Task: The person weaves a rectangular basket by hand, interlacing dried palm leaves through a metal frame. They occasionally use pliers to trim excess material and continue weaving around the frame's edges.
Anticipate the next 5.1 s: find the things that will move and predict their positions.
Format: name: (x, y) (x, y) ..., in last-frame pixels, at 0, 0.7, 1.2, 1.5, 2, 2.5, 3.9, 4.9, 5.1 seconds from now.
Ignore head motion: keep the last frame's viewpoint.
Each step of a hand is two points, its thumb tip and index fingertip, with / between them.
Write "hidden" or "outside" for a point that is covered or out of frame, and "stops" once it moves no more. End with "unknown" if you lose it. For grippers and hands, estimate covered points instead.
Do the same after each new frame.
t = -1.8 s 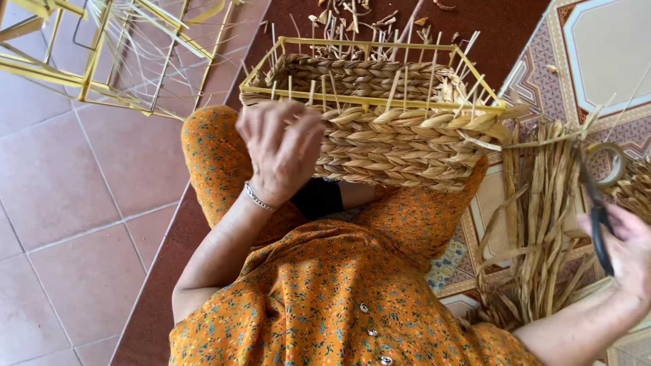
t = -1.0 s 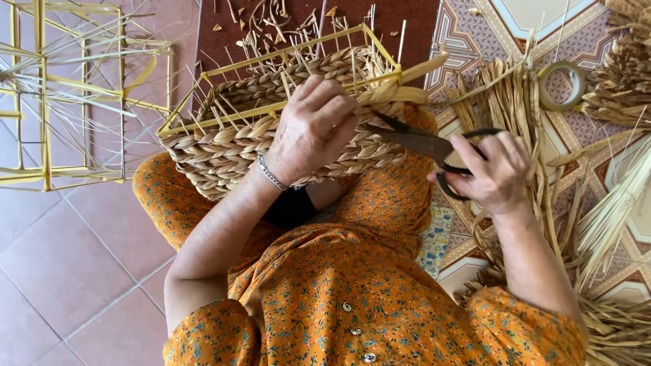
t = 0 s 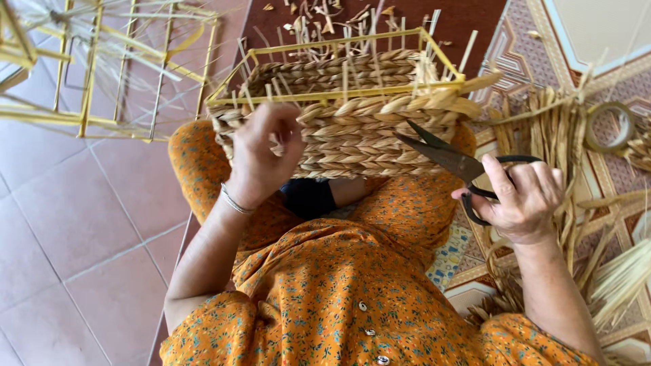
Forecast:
woven rectangular basket with yellow frame: (341, 110) (322, 119) (328, 115) (331, 115) (335, 113) (335, 113) (344, 100) (310, 110) (301, 117)
black-handled scissors: (468, 170) (410, 151) (393, 145) (389, 145) (466, 148) (497, 189) hidden hidden hidden
long dried leaf strand: (514, 118) (514, 118) (514, 118) (514, 118) (514, 118) (514, 118) (362, 98) (301, 140) (277, 147)
short dried leaf strand: (476, 83) (476, 83) (476, 83) (476, 83) (476, 83) (476, 83) (356, 117) (288, 176) (288, 176)
left hand: (296, 132)/(295, 117) (303, 136)/(296, 135) (306, 139)/(298, 142) (305, 140)/(299, 143) (211, 152)/(206, 148) (341, 142)/(348, 129) (305, 87)/(300, 96) (223, 125)/(220, 117) (222, 130)/(211, 113)
right hand: (453, 193)/(486, 158) (419, 172)/(421, 135) (409, 157)/(397, 130) (402, 157)/(390, 125) (448, 170)/(476, 124) (481, 197)/(497, 191) (395, 109)/(403, 109) (339, 148)/(350, 138) (309, 150)/(320, 130)

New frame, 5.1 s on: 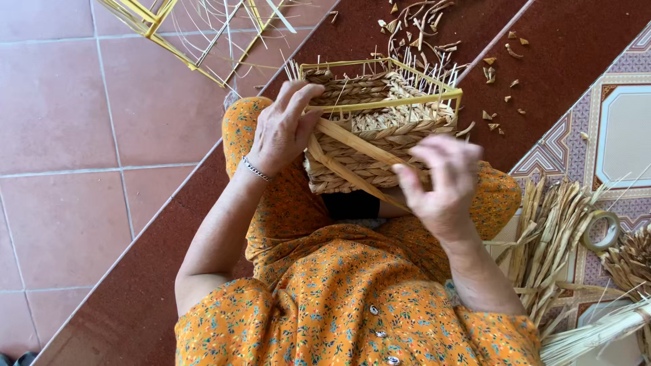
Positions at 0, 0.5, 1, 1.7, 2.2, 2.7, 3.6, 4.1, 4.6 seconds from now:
long dried leaf strand: (381, 154) (463, 181) (429, 154) (420, 168) (421, 154) (408, 155) (424, 148) stops
short dried leaf strand: (356, 180) (367, 174) (379, 167) (353, 155) (372, 173) (418, 206) (355, 185) (352, 148) (338, 102)
left hand: (317, 110)/(317, 90) (312, 141)/(343, 118) (335, 136)/(338, 123) (334, 117)/(326, 96) (336, 119)/(333, 122) (333, 128)/(333, 121) (331, 139)/(347, 134) (314, 92)/(314, 95) (353, 47)/(327, 51)
right hand: (390, 164)/(413, 151) (367, 144)/(377, 135) (358, 121)/(369, 111) (369, 150)/(385, 136) (401, 219)/(410, 193) (447, 171)/(463, 173) (345, 154)/(342, 146) (350, 161)/(356, 150) (342, 165)/(334, 146)

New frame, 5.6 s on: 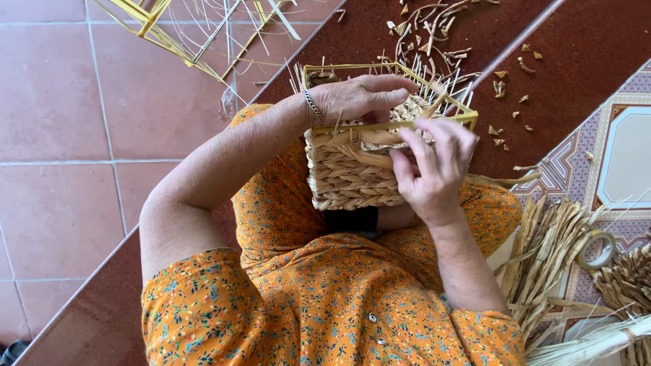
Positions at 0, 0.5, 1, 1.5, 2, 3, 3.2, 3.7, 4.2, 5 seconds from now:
woven rectangular basket with yellow frame: (387, 137) (391, 135) (387, 133) (387, 137) (388, 149) (399, 141) (391, 143) (392, 147) (392, 143) (396, 148)
long dried leaf strand: (453, 175) (493, 188) (448, 178) (510, 150) (507, 153) (413, 121) (375, 90) (341, 57) (326, 98) (316, 52)
short dried leaf strand: (422, 114) (395, 169) (278, 179) (284, 182) (301, 189) stops
left hand: (401, 98)/(409, 96) (346, 128)/(349, 95) (338, 134)/(340, 124) (343, 153)/(348, 141) (380, 110)/(380, 108) (347, 98)/(349, 85) (323, 61)/(327, 55) (297, 67)/(292, 68) (278, 85)/(280, 72) (336, 113)/(335, 102)
right hand: (391, 148)/(398, 137) (391, 180)/(393, 180) (367, 158)/(380, 144) (376, 126)/(394, 125) (364, 128)/(396, 125) (366, 161)/(375, 137) (363, 162)/(371, 135) (360, 158)/(370, 138) (362, 164)/(376, 140) (360, 109)/(359, 111)

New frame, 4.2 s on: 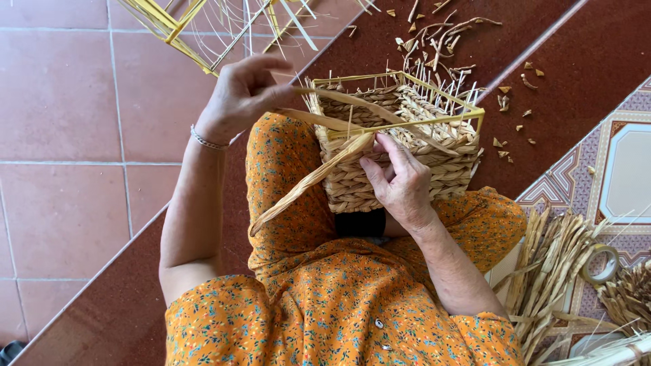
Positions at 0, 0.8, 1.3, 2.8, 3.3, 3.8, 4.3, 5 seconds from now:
long dried leaf strand: (331, 95) (321, 51) (324, 46) (420, 83) (370, 119) (362, 117) (346, 119) (322, 119)
short dried leaf strand: (305, 184) (305, 184) (305, 184) (333, 201) (328, 205) stops
left hand: (285, 83)/(287, 71) (341, 110)/(339, 100) (346, 110)/(345, 104) (334, 131)/(349, 116) (340, 151)/(342, 121) (328, 156)/(336, 136) (349, 85)/(340, 91) (307, 76)/(310, 73)
right hand: (365, 160)/(379, 136) (364, 106)/(363, 109) (361, 109)/(361, 114) (341, 161)/(341, 138) (337, 161)/(339, 142) (338, 159)/(347, 146) (334, 159)/(344, 147) (334, 161)/(342, 147)

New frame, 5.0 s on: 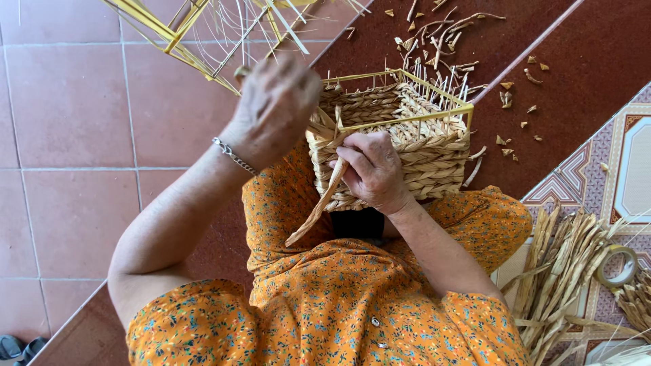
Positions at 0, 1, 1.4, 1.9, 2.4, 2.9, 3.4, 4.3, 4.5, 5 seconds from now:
woven rectangular basket with yellow frame: (391, 138) (393, 140) (391, 140) (391, 139) (377, 147) (376, 146) (378, 142) (375, 139) stops
long dried leaf strand: (317, 122) (230, 72) (349, 68) (245, 239) (229, 269) (250, 279) (256, 276) (176, 136) (181, 130) (345, 252)
short dried leaf strand: (321, 203) (329, 205) (331, 204) (329, 224) (370, 208) (306, 145) (275, 174) (285, 203) stops
left hand: (303, 78)/(306, 76) (240, 79)/(240, 61) (357, 91)/(358, 89) (317, 180)/(325, 168) (333, 139)/(330, 124) (308, 157)/(301, 134) (311, 166)/(305, 159) (121, 114)/(63, 95) (148, 119)/(122, 104) (327, 185)/(329, 165)
right hand: (331, 163)/(338, 150) (335, 163)/(344, 148) (347, 159)/(348, 149) (345, 156)/(350, 142) (349, 145)/(343, 131) (334, 155)/(334, 146) (334, 129)/(348, 117) (327, 169)/(336, 166) (334, 163)/(341, 165) (341, 156)/(328, 144)

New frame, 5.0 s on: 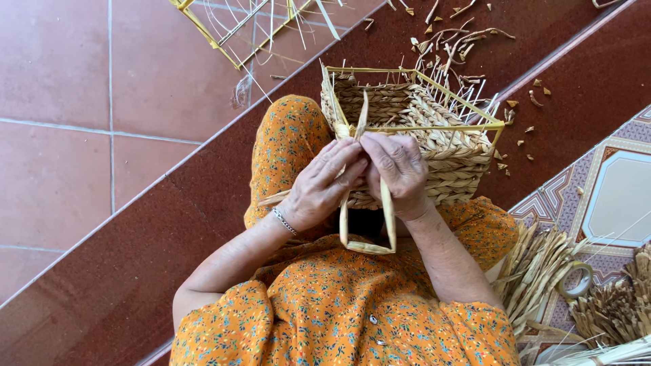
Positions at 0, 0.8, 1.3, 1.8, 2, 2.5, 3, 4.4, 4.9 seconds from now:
woven rectangular basket with yellow frame: (411, 137) (417, 137) (411, 138) (413, 135) (414, 131) (413, 136) (414, 140) (450, 155) (459, 153)
long dried leaf strand: (366, 247) (327, 229) (396, 234) (341, 103) (324, 84) (338, 118) (336, 113) (525, 134) (470, 179)
left hand: (353, 179)/(361, 159) (356, 132)/(364, 129) (350, 121)/(348, 114) (337, 38)/(330, 32) (291, 18)/(286, 18) (351, 116)/(358, 112) (332, 114)/(335, 108) (511, 125)/(507, 123) (457, 174)/(467, 175)
right hand: (374, 151)/(365, 137) (355, 158)/(360, 144) (376, 153)/(381, 154) (375, 166)/(389, 161) (368, 168)/(388, 147) (370, 156)/(383, 138) (374, 145)/(387, 133) (605, 153)/(548, 175) (584, 153)/(548, 180)

